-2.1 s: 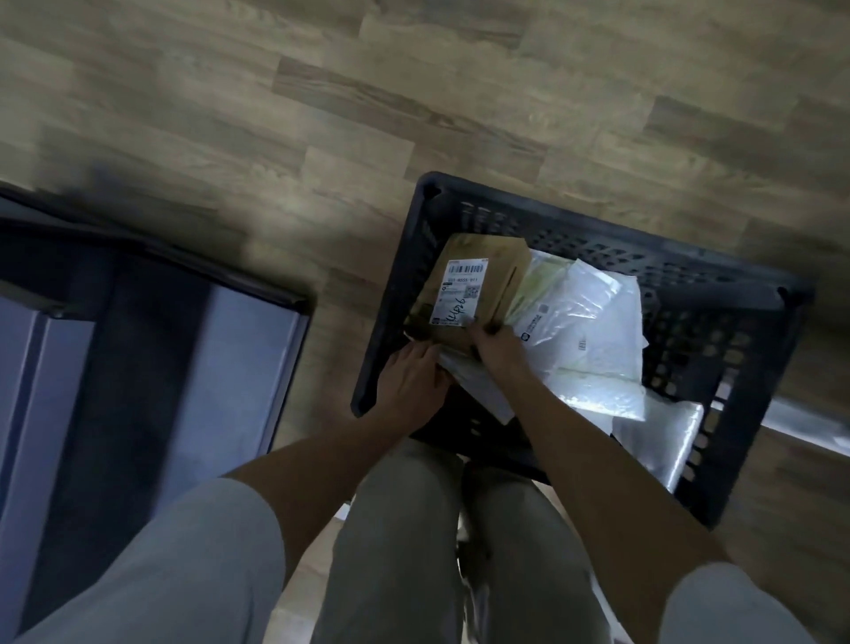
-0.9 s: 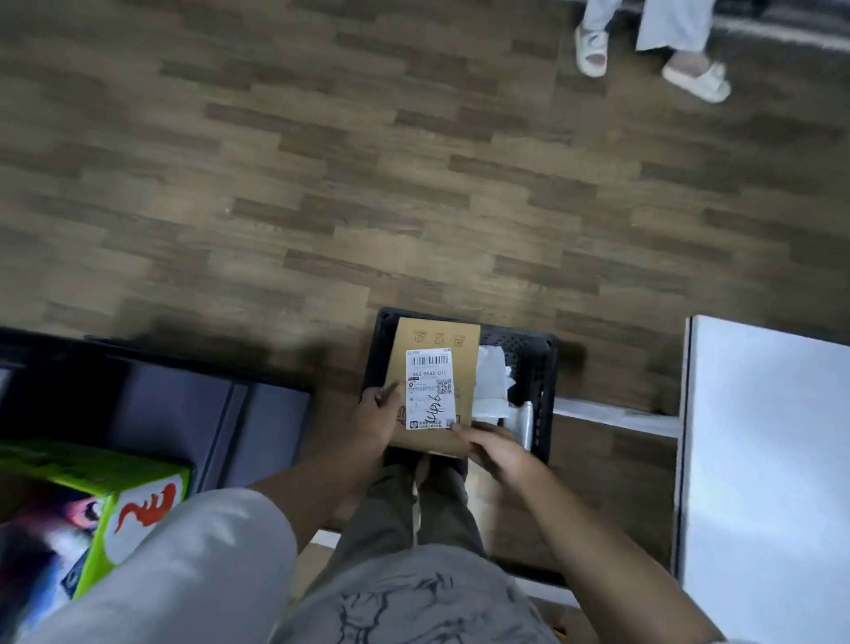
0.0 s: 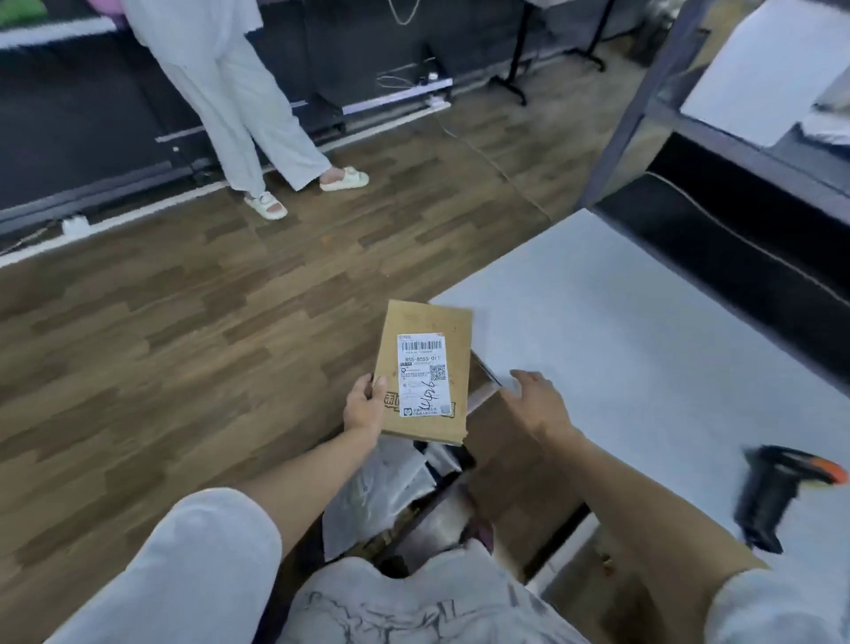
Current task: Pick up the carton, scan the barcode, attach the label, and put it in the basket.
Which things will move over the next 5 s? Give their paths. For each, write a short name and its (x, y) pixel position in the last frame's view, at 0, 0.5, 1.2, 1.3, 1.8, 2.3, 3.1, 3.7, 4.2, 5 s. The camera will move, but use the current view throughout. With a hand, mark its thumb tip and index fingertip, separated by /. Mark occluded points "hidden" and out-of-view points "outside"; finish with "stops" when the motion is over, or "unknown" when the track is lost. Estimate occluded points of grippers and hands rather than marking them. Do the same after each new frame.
brown cardboard carton: (425, 370) (630, 366) (758, 398) (759, 393) (766, 381) (761, 376) (742, 373) (741, 390) (727, 393) (710, 399)
black and orange barcode scanner: (777, 489) (777, 489) (782, 483) (781, 482) (842, 447) (815, 406) (840, 442) (819, 461) outside outside
left hand: (382, 379)/(373, 377) (570, 352)/(560, 349) (685, 377)/(671, 373) (686, 374)/(673, 371) (694, 369)/(681, 365) (693, 364)/(678, 359) (672, 359)/(659, 355) (670, 369)/(659, 367) (661, 368)/(647, 367) (643, 374)/(634, 377)
right hand: (503, 388)/(513, 375) (697, 410)/(713, 399) (797, 471)/(832, 488) (773, 464)/(808, 489) (837, 423)/(820, 441) (792, 395)/(779, 404) (789, 434)/(803, 449) (745, 453)/(786, 480) outside outside

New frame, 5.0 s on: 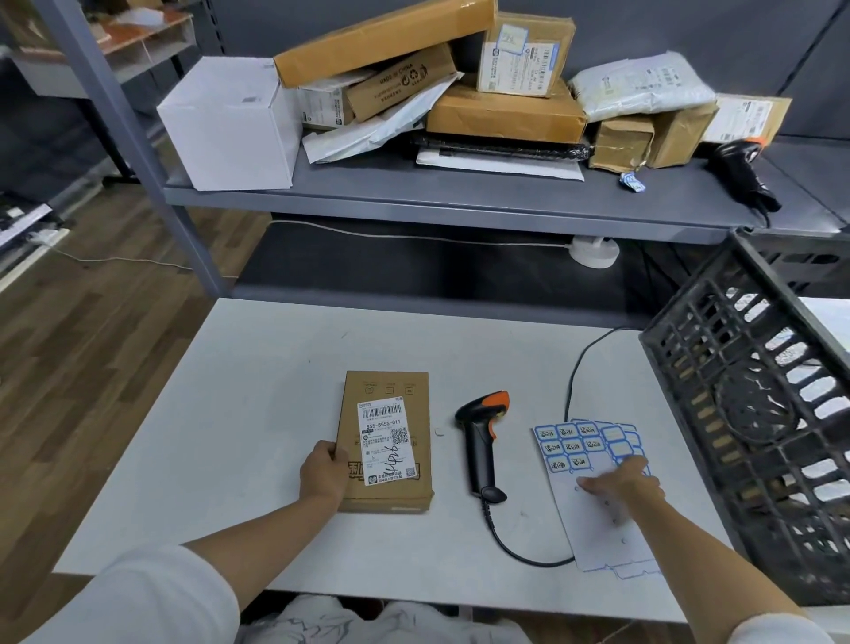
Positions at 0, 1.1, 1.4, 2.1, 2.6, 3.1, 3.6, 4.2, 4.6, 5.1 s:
brown cardboard carton: (385, 440) (344, 455) stops
sheet of handwritten blue-bordered labels: (588, 491) (443, 423) (410, 443) (395, 448) (389, 440) (376, 445) (360, 440) (320, 463) (322, 463) (343, 456)
small blue-bordered label: (579, 462) (444, 386) (406, 403) (393, 409) (391, 395) (375, 406) (405, 384) (398, 415) (394, 433) (397, 433)
left hand: (337, 448)/(338, 450) (405, 383)/(409, 392) (397, 406)/(397, 398) (392, 405)/(398, 395) (379, 407)/(384, 387) (372, 392)/(372, 386) (345, 395)/(341, 390) (312, 420)/(308, 411) (313, 422)/(308, 413) (337, 410)/(332, 402)
right hand: (577, 480)/(640, 466) (460, 400)/(459, 389) (428, 410)/(455, 387) (400, 406)/(402, 398) (409, 399)/(406, 402) (385, 411)/(383, 407) (414, 382)/(416, 388) (404, 446)/(408, 446) (403, 456)/(397, 443) (391, 421)/(391, 422)

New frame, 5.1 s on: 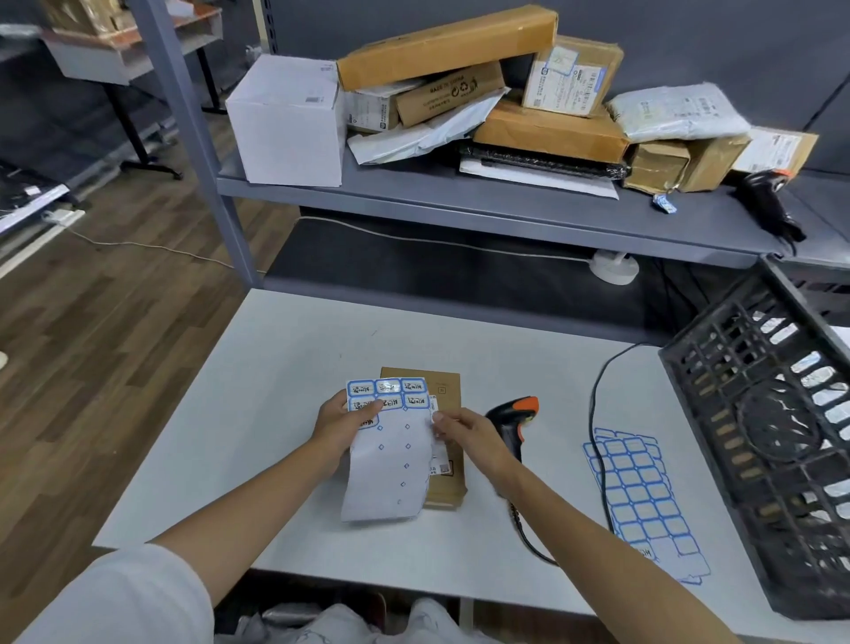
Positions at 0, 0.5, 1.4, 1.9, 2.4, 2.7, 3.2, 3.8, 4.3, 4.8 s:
brown cardboard carton: (440, 436) (440, 436) (470, 454) (455, 580) outside outside outside outside outside outside
sheet of handwritten blue-bordered labels: (389, 447) (581, 470) (639, 515) (651, 526) stops
small blue-bordered label: (436, 430) (437, 431) (447, 442) (455, 473) (539, 578) (654, 576) outside outside outside outside
left hand: (382, 403)/(376, 395) (393, 425)/(368, 413) (412, 462)/(380, 452) (415, 500)/(382, 477) (484, 606)/(446, 556) (599, 605)/(549, 543) outside/(825, 533) outside outside outside
right hand: (434, 417)/(431, 419) (597, 447)/(599, 447) (641, 492)/(678, 487) (570, 487)/(584, 455) (655, 585)/(672, 537) (800, 619)/(824, 569) outside outside outside outside

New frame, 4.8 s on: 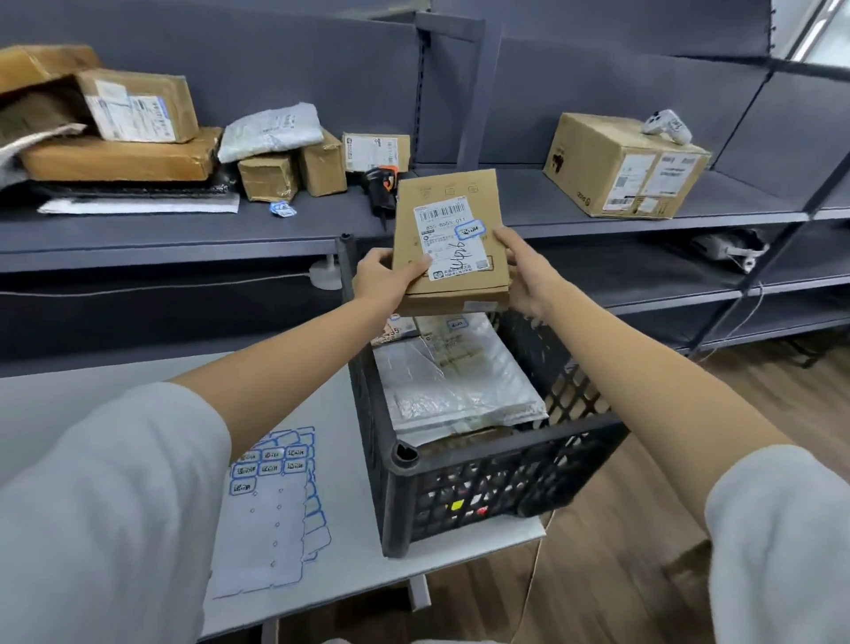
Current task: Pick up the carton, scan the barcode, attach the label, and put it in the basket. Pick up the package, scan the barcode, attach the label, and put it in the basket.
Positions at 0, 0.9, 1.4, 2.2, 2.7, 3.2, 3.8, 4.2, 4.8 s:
brown cardboard carton: (450, 240) (492, 404) (475, 450) hidden hidden hidden hidden hidden hidden
small blue-bordered label: (469, 230) (499, 407) hidden hidden hidden hidden hidden hidden hidden
left hand: (430, 253)/(401, 251) (347, 352)/(328, 350) (350, 368)/(331, 362) (271, 432)/(246, 430) outside outside outside outside outside
right hand: (491, 230)/(475, 250) (515, 385)/(490, 368) (499, 443)/(476, 437) (329, 324)/(339, 320) outside outside outside outside outside

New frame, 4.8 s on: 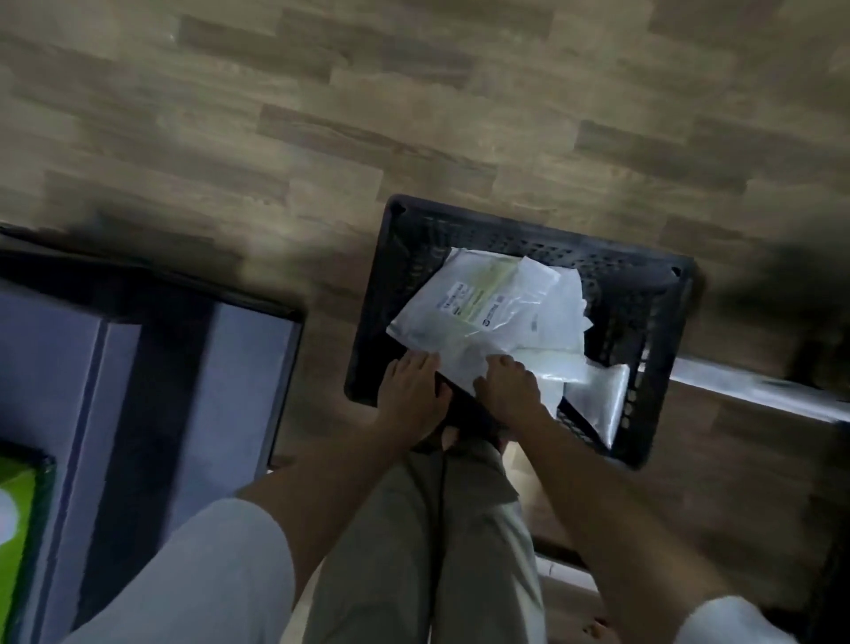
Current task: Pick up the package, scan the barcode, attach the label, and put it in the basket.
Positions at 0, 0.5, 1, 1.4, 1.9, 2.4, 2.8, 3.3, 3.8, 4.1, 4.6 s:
white padded package with yellow tape: (474, 308) (472, 312) (483, 321) (515, 365) (550, 433) (716, 413) outside hidden outside outside outside
left hand: (441, 384)/(432, 374) (433, 372)/(426, 354) (432, 376)/(421, 356) (437, 420)/(425, 419) (467, 503)/(457, 479) (683, 369)/(565, 265) unknown
right hand: (479, 379)/(490, 359) (481, 318)/(522, 322) (487, 329)/(502, 318) (526, 379)/(535, 365) (672, 572)/(650, 499) outside unknown

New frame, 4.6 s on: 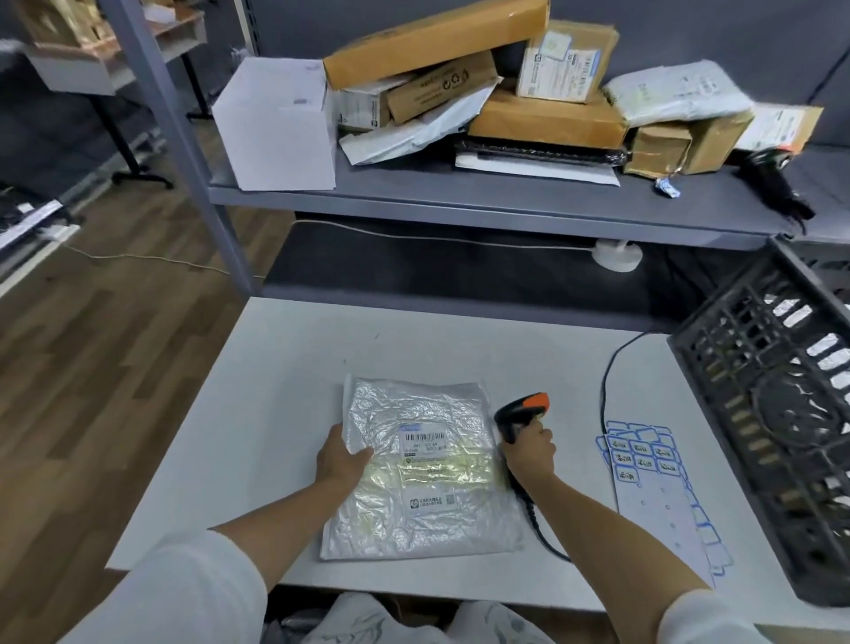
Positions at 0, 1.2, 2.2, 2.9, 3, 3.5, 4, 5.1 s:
black and orange barcode scanner: (518, 433) (495, 437) (521, 407) (528, 421) stops
sheet of handwritten blue-bordered labels: (657, 505) (657, 505) (657, 505) (657, 505) (657, 505) (669, 512) (679, 521) (459, 469)
white padded package with yellow tape: (421, 467) (432, 461) (419, 462) (403, 472) stops
left hand: (373, 446)/(340, 423) (385, 450)/(360, 434) (362, 447)/(342, 426) (358, 455)/(332, 435) (357, 457)/(335, 438) (367, 456)/(353, 432) (374, 453)/(357, 426) (421, 429)/(417, 428)
right hand: (503, 445)/(532, 427) (482, 427)/(481, 443) (505, 401)/(514, 410) (533, 409)/(547, 417) (582, 420)/(596, 421) (650, 483)/(701, 499) (674, 499)/(709, 510) (465, 437)/(476, 431)

